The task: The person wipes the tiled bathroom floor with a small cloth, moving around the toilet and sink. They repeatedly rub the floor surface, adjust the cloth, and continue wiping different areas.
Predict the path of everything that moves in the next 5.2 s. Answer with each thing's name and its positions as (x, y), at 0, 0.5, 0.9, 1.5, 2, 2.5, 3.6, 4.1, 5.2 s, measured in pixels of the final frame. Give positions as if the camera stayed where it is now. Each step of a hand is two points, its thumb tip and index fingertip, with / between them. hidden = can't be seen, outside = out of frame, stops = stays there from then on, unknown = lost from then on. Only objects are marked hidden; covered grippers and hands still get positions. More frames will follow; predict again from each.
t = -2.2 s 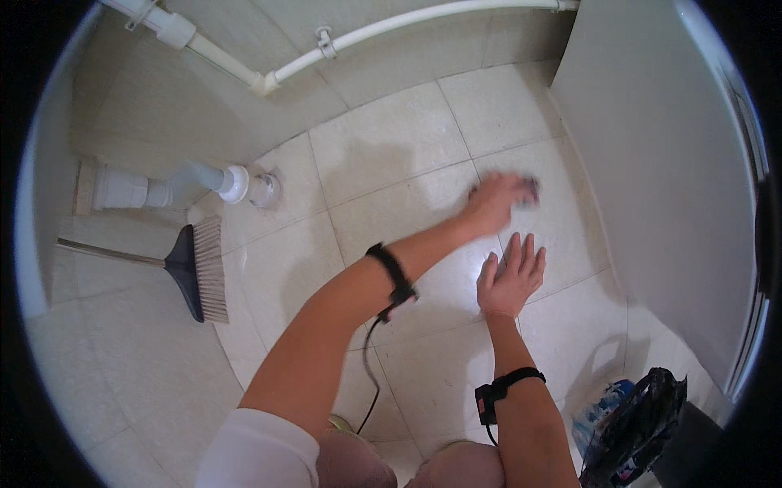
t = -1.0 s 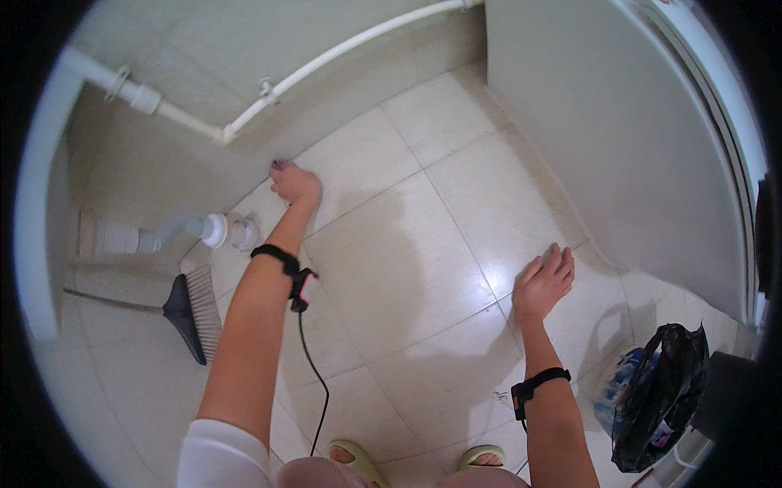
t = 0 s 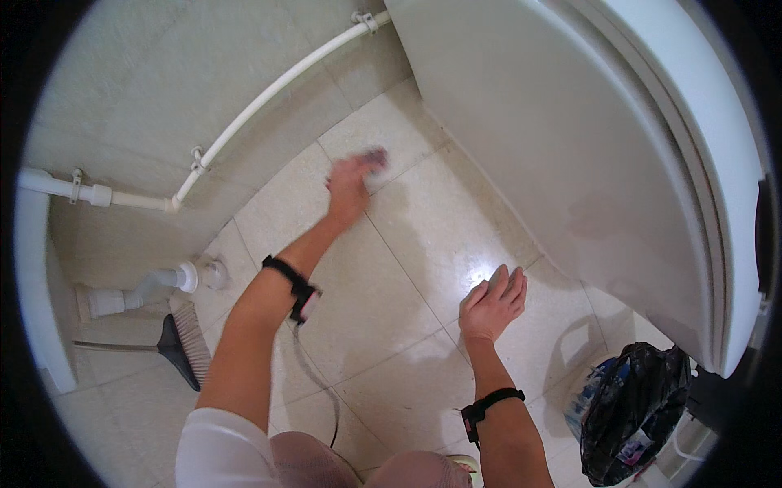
pink and gray cloth: (371, 162) (410, 132) (393, 88) (483, 224) (416, 165) (419, 133) (462, 213) (458, 235) (466, 164)
left hand: (358, 178)/(378, 170) (397, 154)/(417, 144) (385, 97)/(396, 83) (456, 236)/(482, 226) (405, 186)/(426, 169) (422, 160)/(431, 139) (442, 232)/(468, 223) (435, 253)/(464, 237) (471, 199)/(467, 194)
right hand: (486, 285)/(505, 268) (484, 286)/(504, 268) (483, 286)/(503, 268) (486, 283)/(505, 266) (484, 283)/(504, 265) (483, 283)/(503, 265) (487, 282)/(505, 266) (485, 279)/(503, 263) (499, 300)/(503, 276)

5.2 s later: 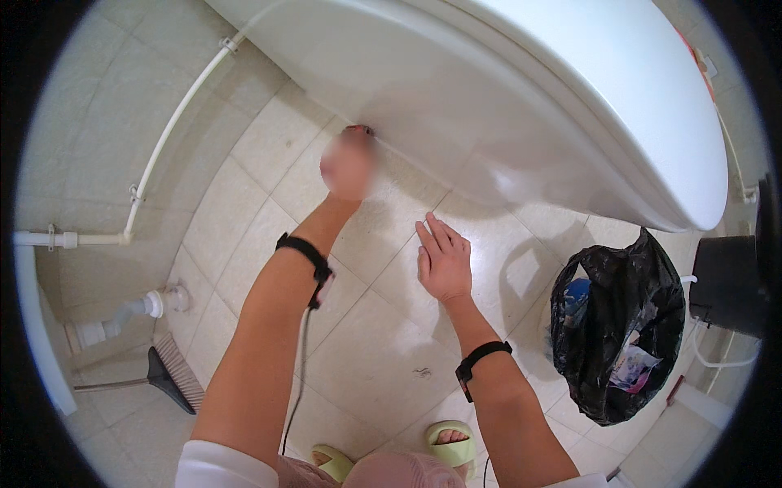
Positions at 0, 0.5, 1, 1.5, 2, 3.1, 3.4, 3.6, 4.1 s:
pink and gray cloth: (358, 133) (369, 166) (362, 158) (365, 147) (243, 146) (351, 223) (288, 249) (206, 260) (250, 282)
left hand: (371, 163)/(368, 160) (374, 175)/(373, 159) (370, 181)/(369, 173) (381, 168)/(380, 157) (247, 157)/(254, 138) (340, 255)/(352, 228) (289, 275)/(299, 258) (220, 274)/(215, 247) (260, 305)/(264, 288)
right hand: (425, 250)/(421, 225) (424, 252)/(419, 226) (424, 251)/(420, 225) (425, 251)/(421, 226) (427, 251)/(422, 226) (434, 248)/(429, 226) (439, 246)/(432, 224) (441, 246)/(435, 223) (444, 241)/(438, 220)

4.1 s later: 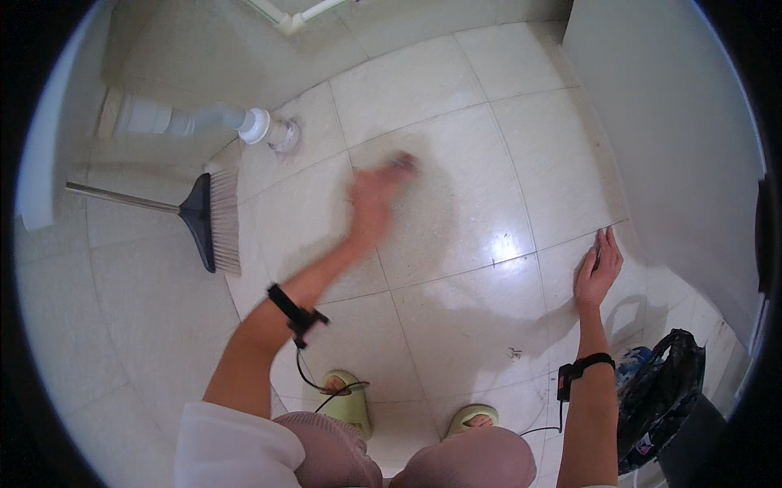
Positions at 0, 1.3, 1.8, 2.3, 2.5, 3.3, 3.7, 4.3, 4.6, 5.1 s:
pink and gray cloth: (398, 167) (450, 313) (473, 289) (481, 301) (476, 283) (454, 278) (455, 269) (269, 188) (392, 238) (356, 287)
left hand: (393, 197)/(411, 182) (460, 281)/(480, 280) (463, 281)/(488, 256) (473, 287)/(489, 272) (470, 281)/(478, 264) (457, 278)/(451, 254) (462, 276)/(460, 263) (275, 192)/(266, 189) (398, 250)/(392, 246) (354, 294)/(353, 284)
right hand: (595, 251)/(601, 232) (491, 314)/(483, 302) (512, 306)/(512, 285) (515, 300)/(506, 279) (512, 291)/(524, 265) (457, 290)/(461, 272) (450, 290)/(474, 268) (604, 281)/(616, 268) (594, 268)/(602, 253) (581, 262)/(585, 243)

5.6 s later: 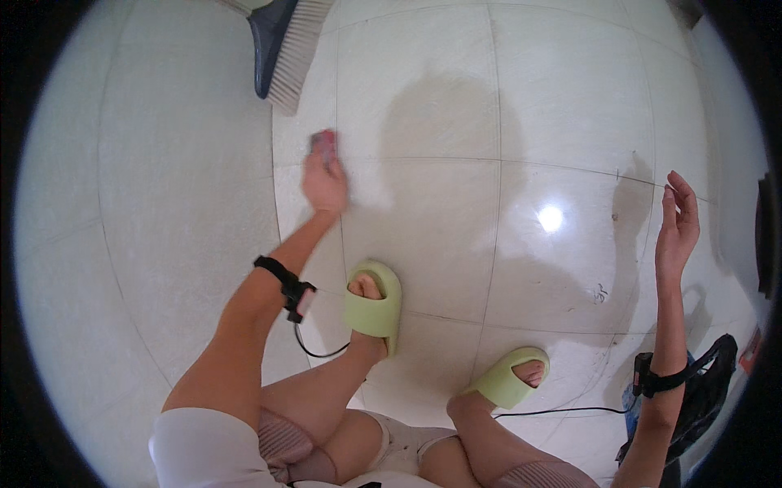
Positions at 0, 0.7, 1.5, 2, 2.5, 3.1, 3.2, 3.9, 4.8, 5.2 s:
pink and gray cloth: (324, 148) (312, 153) (370, 59) (594, 233) (373, 67) (465, 61) (349, 11) (626, 219) (650, 161) (519, 13)
left hand: (334, 158)/(322, 145) (317, 167)/(318, 147) (379, 58)/(374, 39) (583, 220)/(596, 201) (379, 80)/(380, 53) (465, 70)/(463, 59) (355, 24)/(349, 10) (615, 231)/(630, 219) (639, 173)/(647, 167) (516, 31)/(520, 15)
right hand: (669, 189)/(670, 172) (706, 225)/(710, 208) (698, 261)/(701, 246) (698, 235)/(701, 220) (703, 256)/(705, 242) (698, 218)/(700, 203) (694, 233)/(700, 217) (679, 235)/(690, 215) (657, 248)/(689, 224) (657, 246)/(689, 223)

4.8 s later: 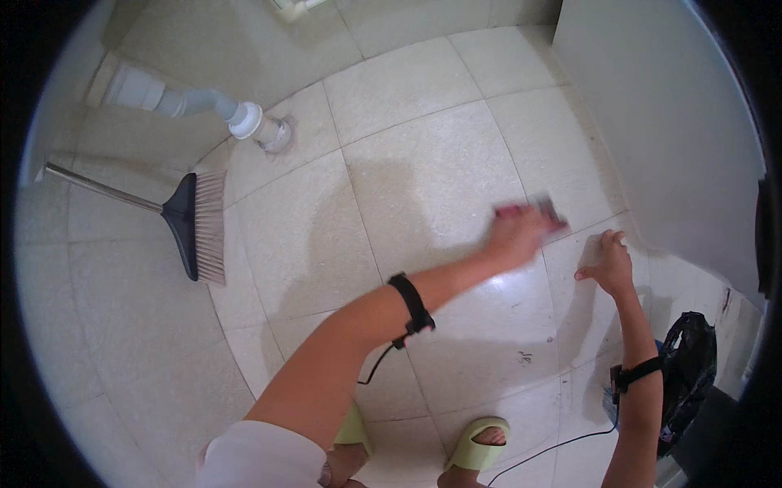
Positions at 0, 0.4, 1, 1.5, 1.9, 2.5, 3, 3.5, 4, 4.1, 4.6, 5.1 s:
pink and gray cloth: (538, 216) (365, 152) (473, 246) (339, 111) (543, 256) (351, 73) (557, 235) (450, 43) (558, 185) (505, 106) (502, 34) (582, 131)
left hand: (529, 233)/(536, 223) (365, 173)/(366, 153) (462, 243)/(463, 229) (360, 115)/(349, 105) (531, 258)/(535, 244) (370, 79)/(359, 67) (542, 243)/(553, 230) (466, 52)/(456, 45) (546, 183)/(547, 173) (502, 100)/(493, 96) (509, 48)/(504, 36) (587, 157)/(584, 136)
right hand: (579, 279)/(606, 238) (579, 276)/(606, 236) (582, 278)/(611, 230) (578, 283)/(606, 241) (578, 283)/(608, 236) (572, 287)/(602, 242) (569, 285)/(600, 240) stops

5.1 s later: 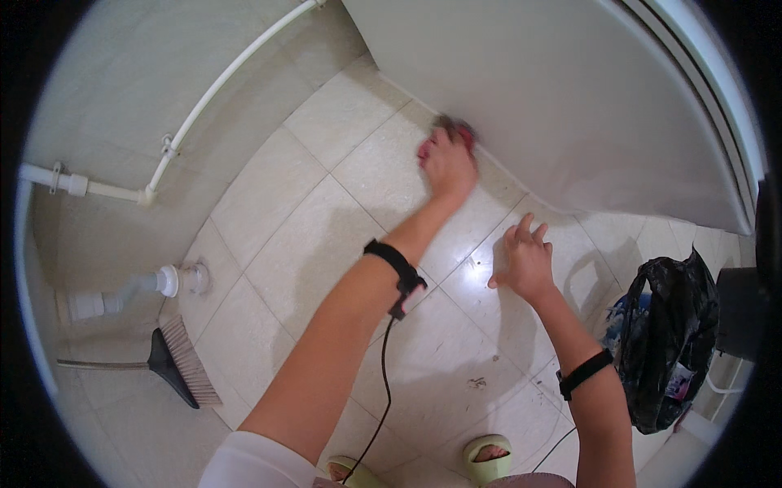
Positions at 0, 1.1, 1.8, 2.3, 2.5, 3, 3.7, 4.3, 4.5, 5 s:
pink and gray cloth: (450, 135) (434, 134) (436, 156) (470, 210) (351, 86) (446, 143) (561, 261) (371, 181) (481, 236) (305, 263)
left hand: (467, 158)/(454, 139) (438, 156)/(442, 148) (440, 173)/(441, 171) (452, 220)/(478, 215) (344, 98)/(351, 83) (462, 159)/(458, 145) (558, 276)/(567, 267) (385, 191)/(387, 171) (484, 258)/(494, 245) (313, 268)/(311, 248)
right hand: (498, 289)/(514, 232) (492, 288)/(509, 231) (489, 285)/(507, 228) (490, 283)/(507, 225) (490, 284)/(506, 227) (487, 279)/(505, 221) (553, 334)/(551, 327) (558, 369)/(564, 359) (558, 362)/(562, 351) (564, 368)/(566, 352)

